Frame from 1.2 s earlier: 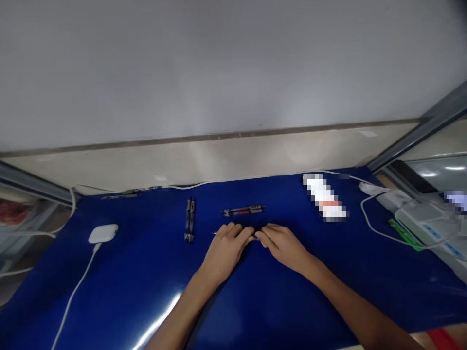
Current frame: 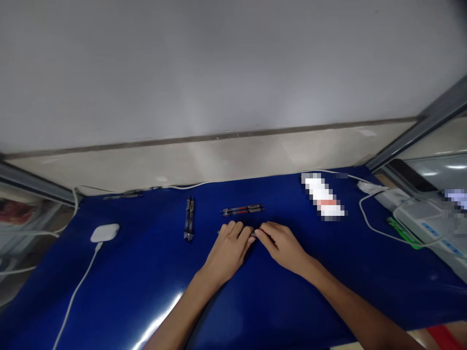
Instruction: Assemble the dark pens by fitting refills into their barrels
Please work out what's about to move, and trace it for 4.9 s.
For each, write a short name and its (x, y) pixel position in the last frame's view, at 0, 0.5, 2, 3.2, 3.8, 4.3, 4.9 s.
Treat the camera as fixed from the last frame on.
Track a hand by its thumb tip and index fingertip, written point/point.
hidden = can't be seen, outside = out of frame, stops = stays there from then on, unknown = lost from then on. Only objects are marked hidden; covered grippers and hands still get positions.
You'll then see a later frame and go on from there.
dark pen: (252, 233) (229, 224) (269, 232) (269, 233) (261, 219) (238, 222) (218, 218)
left hand: (253, 238)/(252, 236) (229, 219)/(236, 219) (241, 220)/(271, 240) (244, 222)/(270, 239) (241, 224)/(245, 222) (225, 212)/(234, 210) (220, 214)/(222, 214)
right hand: (258, 231)/(264, 243) (256, 240)/(251, 221) (286, 204)/(288, 221) (287, 205)/(290, 223) (286, 206)/(268, 210) (258, 242)/(249, 226) (249, 256)/(238, 239)

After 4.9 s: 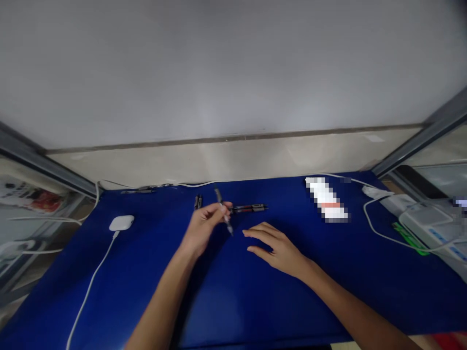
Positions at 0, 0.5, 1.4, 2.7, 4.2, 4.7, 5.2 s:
dark pen: (224, 212) (182, 213) hidden hidden (190, 214) stops
dark pen with red ink: (248, 210) (248, 210) (248, 210) (246, 217) (251, 225) stops
left hand: (226, 208)/(227, 209) (186, 212)/(183, 209) unknown
right hand: (251, 248)/(241, 232) (256, 236)/(246, 231) (255, 237)/(249, 239) (262, 223)/(256, 214) (261, 224)/(260, 227) (260, 226)/(258, 215) (262, 221)/(260, 211)

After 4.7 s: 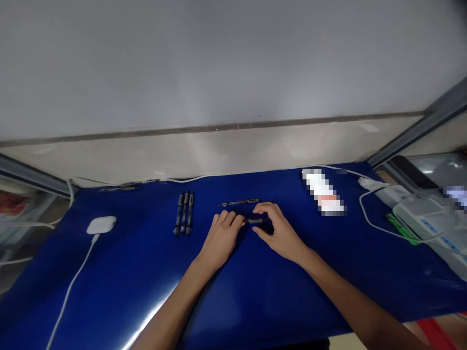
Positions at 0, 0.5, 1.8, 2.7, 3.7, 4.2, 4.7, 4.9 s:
dark pen with red ink: (244, 221) (245, 223) (230, 222) (228, 219) stops
red pen refill: hidden hidden (247, 220) (248, 216) (241, 212) stops
dark pen grip tip: (256, 221) (255, 223) (266, 201) (266, 201) (279, 200) (266, 205) (264, 210) (263, 211)
left hand: (243, 225)/(245, 223) (246, 225)/(244, 225) (241, 221)/(234, 226) (234, 219)/(232, 224) stops
right hand: (256, 224)/(254, 212) (258, 219)/(255, 208) (261, 215)/(258, 226) (263, 213)/(261, 218) (275, 205)/(278, 197) (272, 206)/(271, 203) (266, 211)/(264, 207) (264, 212)/(263, 208)

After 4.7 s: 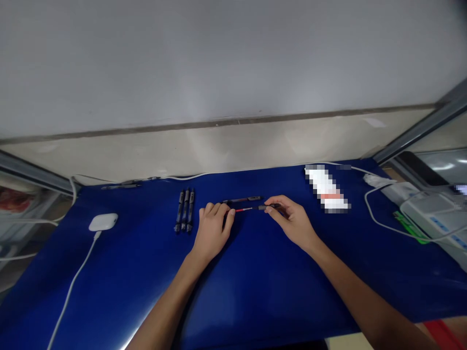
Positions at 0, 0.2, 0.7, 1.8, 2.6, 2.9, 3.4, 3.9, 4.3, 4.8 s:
dark pen with red ink: (227, 213) (228, 214) (245, 219) (246, 221) (249, 222) (244, 213) (252, 220) (274, 217) stops
dark pen grip tip: (266, 207) (264, 209) (256, 219) (256, 221) hidden hidden hidden hidden hidden hidden
left hand: (234, 212)/(231, 218) (235, 213)/(233, 218) (246, 222)/(249, 219) (247, 223)/(246, 223) (247, 225)/(246, 221) (238, 216)/(241, 205) (248, 225)/(251, 221) (244, 223)/(243, 224) stops
right hand: (267, 208)/(266, 205) (266, 210)/(264, 206) (256, 220)/(255, 223) (255, 224)/(254, 227) (258, 220)/(263, 234) (263, 212)/(261, 217) (257, 222)/(249, 211) (256, 224)/(265, 224) (258, 225)/(266, 228) (259, 226)/(267, 229)

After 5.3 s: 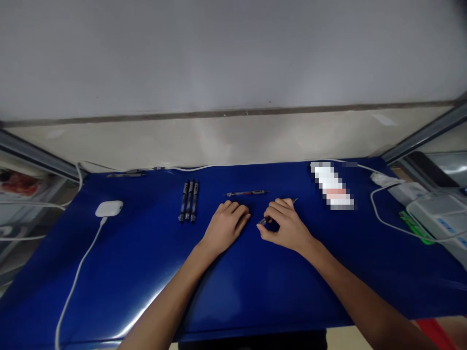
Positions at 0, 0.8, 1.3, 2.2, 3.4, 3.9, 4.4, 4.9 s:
dark pen with red ink: (277, 213) (271, 220) (266, 224) (198, 191) (196, 198) stops
dark pen with red ink: (246, 193) (246, 193) (246, 193) (246, 193) (244, 207) (250, 213) stops
left hand: (248, 216)/(248, 217) (256, 218)/(253, 233) (263, 232)/(255, 243) (202, 197)/(194, 205) (245, 212)/(248, 205) (248, 216)/(252, 208) (249, 218)/(254, 213) (251, 216)/(252, 215)
right hand: (261, 223)/(270, 225) (257, 238)/(254, 214) (250, 248)/(250, 228) (261, 214)/(260, 202) (266, 204)/(262, 214) (260, 216)/(254, 213) (258, 216)/(255, 220) (258, 214)/(258, 219)

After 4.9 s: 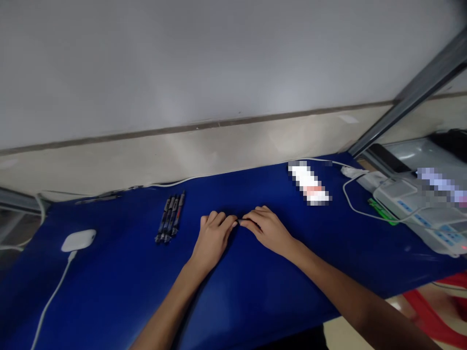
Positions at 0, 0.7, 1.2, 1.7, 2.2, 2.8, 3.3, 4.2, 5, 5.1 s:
dark pen with red ink: (236, 221) (236, 220) (231, 222) (211, 217) (213, 218) (219, 219) (218, 219) (222, 220) (203, 211) (204, 211)
red pen refill: hidden hidden hidden (229, 209) (230, 212) (238, 212) (237, 212) (237, 216) (217, 204) (219, 204)
dark pen grip tip: hidden hidden (247, 219) (256, 204) (230, 250) (230, 250) (230, 250) (230, 250) (225, 242) (231, 235)
left hand: (235, 224)/(237, 222) (234, 223)/(236, 222) (236, 223)/(234, 222) (220, 214)/(221, 219) (224, 216)/(221, 219) (228, 219)/(227, 218) (226, 218)/(226, 220) (230, 221)/(229, 220) (210, 209)/(212, 212) (210, 209)/(212, 212)
right hand: (241, 222)/(242, 226) (242, 223)/(240, 209) (244, 219)/(239, 206) (257, 201)/(254, 197) (256, 202)/(249, 206) (246, 210)/(247, 212) (248, 210)/(249, 212) (243, 217)/(244, 219) (232, 252)/(224, 251) (238, 236)/(227, 235)

